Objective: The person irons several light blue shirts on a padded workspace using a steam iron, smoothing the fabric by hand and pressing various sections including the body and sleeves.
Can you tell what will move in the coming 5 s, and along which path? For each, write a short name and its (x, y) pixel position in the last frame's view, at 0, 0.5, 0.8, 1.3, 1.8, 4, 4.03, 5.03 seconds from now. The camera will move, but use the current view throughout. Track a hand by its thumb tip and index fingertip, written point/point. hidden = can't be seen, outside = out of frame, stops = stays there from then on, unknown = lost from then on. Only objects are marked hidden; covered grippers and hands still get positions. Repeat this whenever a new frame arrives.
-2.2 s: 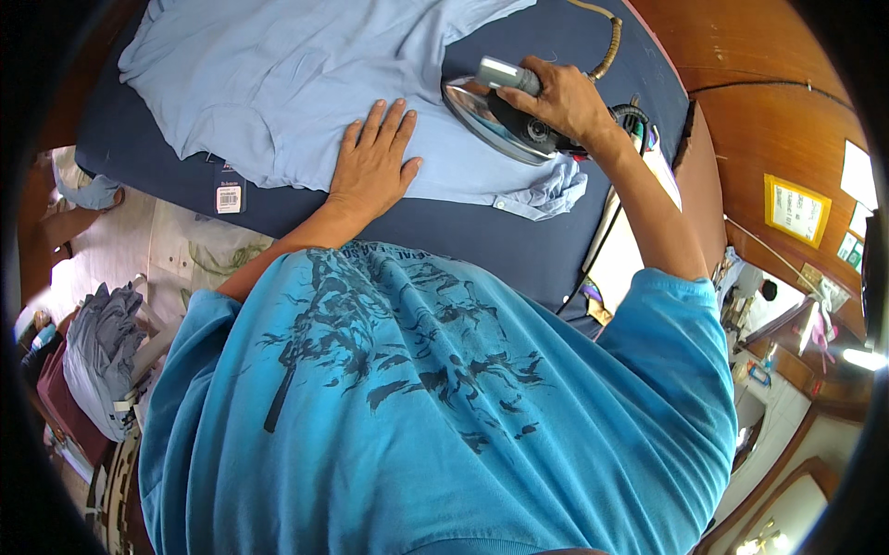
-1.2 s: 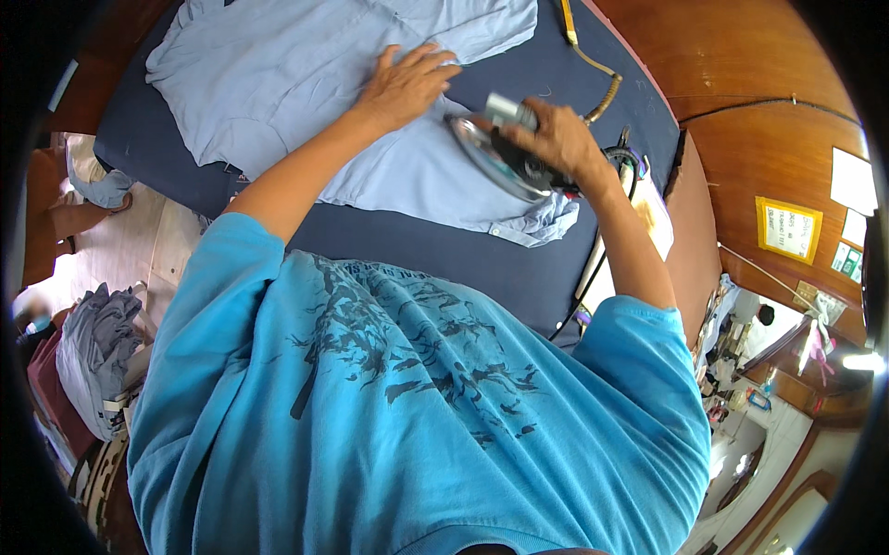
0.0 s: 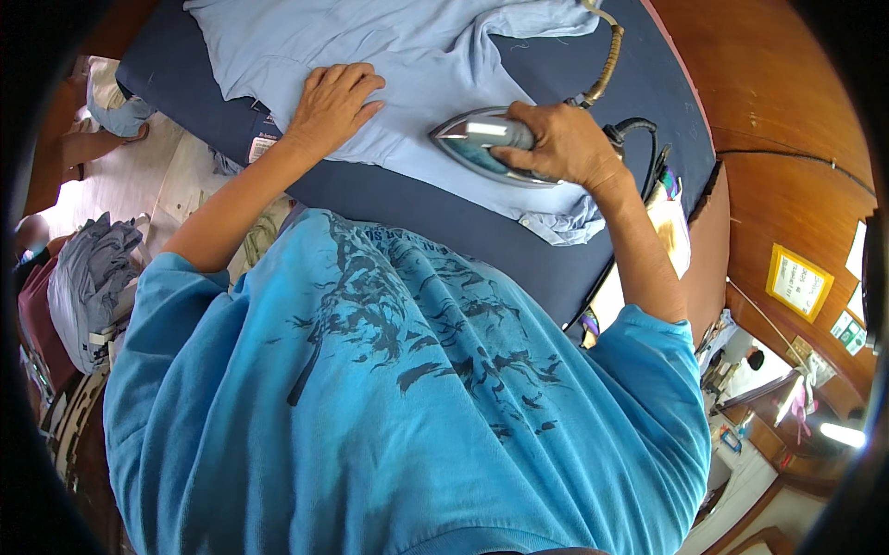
steam iron: (495, 144) (522, 179) (562, 163) (668, 183) (653, 264) (661, 265) stops
light blue long-sleeved shirt: (389, 69) (388, 72) (388, 72) (388, 72) (368, 49) outside outside (421, 10)
left hand: (378, 104)/(381, 84) (378, 100)/(378, 80) (368, 133)/(368, 119) (399, 150)/(426, 182) (485, 238)/(475, 212) (382, 153)/(409, 155) (379, 145)/(404, 146) (491, 87)/(508, 79)
right hand: (498, 150)/(512, 120) (534, 190)/(539, 155) (570, 147)/(585, 129) (697, 148)/(708, 143) (688, 215)/(713, 216) (578, 172)/(576, 155) (604, 176)/(600, 159) (585, 155)/(591, 146)

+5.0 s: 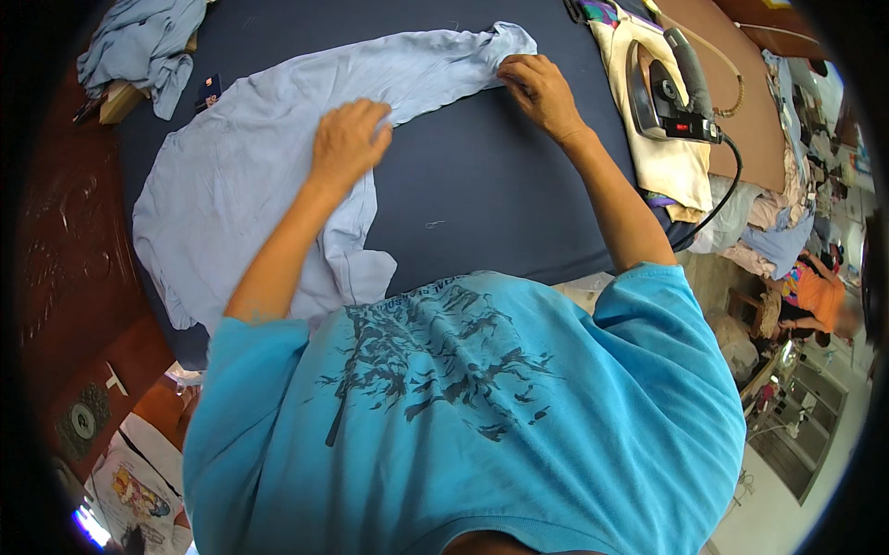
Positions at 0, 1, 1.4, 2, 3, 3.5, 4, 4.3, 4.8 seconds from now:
steam iron: (667, 94) (667, 94) (667, 94) (667, 94) (667, 94) (657, 83) (382, 105) (319, 80) (305, 80)
light blue long-sleeved shirt: (271, 180) (272, 191) (288, 191) (261, 186) (276, 209) stops
left hand: (384, 128)/(386, 108) (374, 172)/(378, 161) (319, 75)/(320, 66) (385, 91)/(382, 64) (394, 160)/(394, 143) (404, 174)/(408, 151) (282, 77)/(272, 62) (269, 77)/(264, 62) (118, 395)/(77, 276)
right hand: (505, 83)/(499, 72) (507, 134)/(517, 126) (488, 67)/(489, 55) (495, 112)/(490, 85) (623, 26)/outside (661, 54)/(670, 33) (372, 78)/(364, 37) (278, 53)/(312, 27) (259, 49)/(283, 23)

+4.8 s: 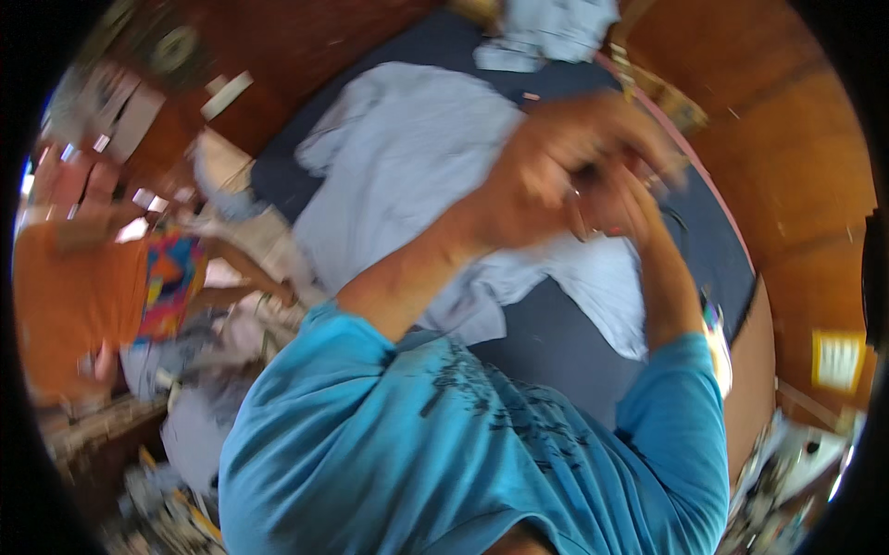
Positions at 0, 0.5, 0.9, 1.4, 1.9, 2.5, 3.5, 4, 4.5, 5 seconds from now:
steam iron: (586, 191) (598, 194) (607, 292) (603, 232) (590, 241) (640, 317) (629, 275) (597, 324) (623, 307) (615, 240)
left hand: (623, 230)/(653, 173) outside/(621, 538) outside/(555, 541) outside (444, 554)/outside (544, 290)/(557, 276) (580, 323)/(587, 323) (554, 233)/(570, 218) (549, 276)/(560, 262) (563, 181)/(577, 169)
right hand: (587, 140)/(602, 142) (603, 174)/(620, 158) (616, 250)/(637, 246) (616, 182)/(624, 189) (599, 186)/(617, 186) (655, 282)/(667, 278) (638, 240)/(647, 227) (606, 327)/(612, 304) (634, 275)/(647, 267) (618, 196)/(635, 192)

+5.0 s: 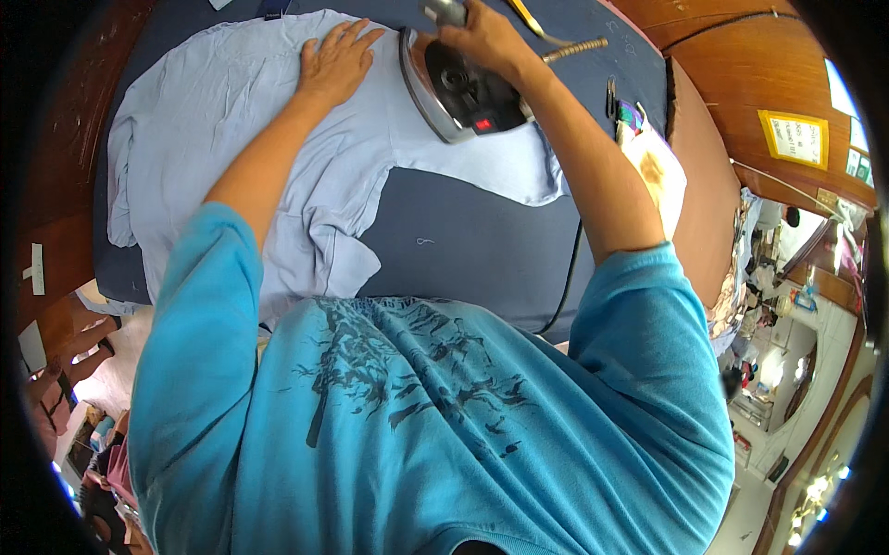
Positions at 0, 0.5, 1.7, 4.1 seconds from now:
steam iron: (456, 83) (445, 109) (496, 150) (645, 221)
light blue long-sleeved shirt: (250, 125) (250, 125) (299, 141) (192, 135)
left hand: (366, 53)/(378, 31) (380, 33)/(375, 3) (397, 50)/(402, 35) unknown
right hand: (432, 33)/(457, 18) (429, 55)/(457, 41) (488, 110)/(506, 92) (356, 409)/(290, 322)

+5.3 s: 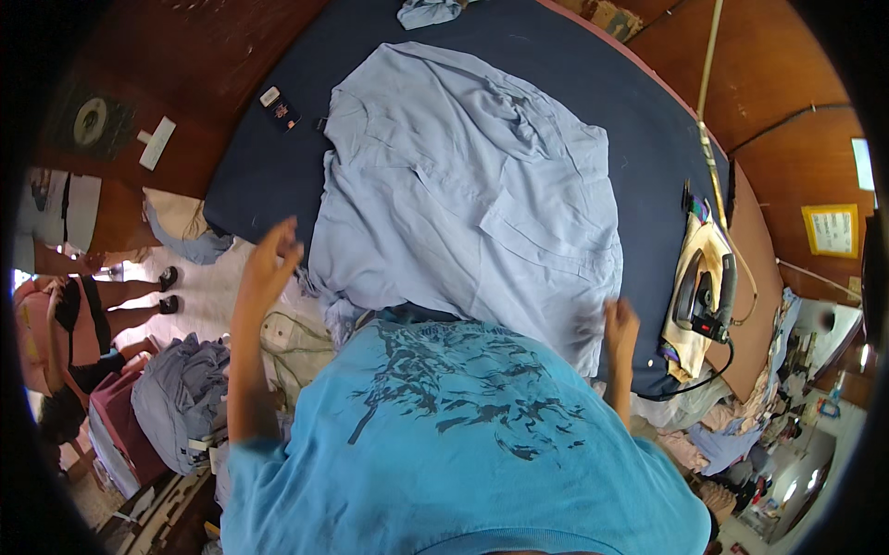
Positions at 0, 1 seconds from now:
light blue long-sleeved shirt: (469, 201) (492, 193)
left hand: (301, 248)/(298, 222) (457, 53)/(464, 37)
right hand: (606, 297)/(610, 300) (589, 129)/(594, 132)

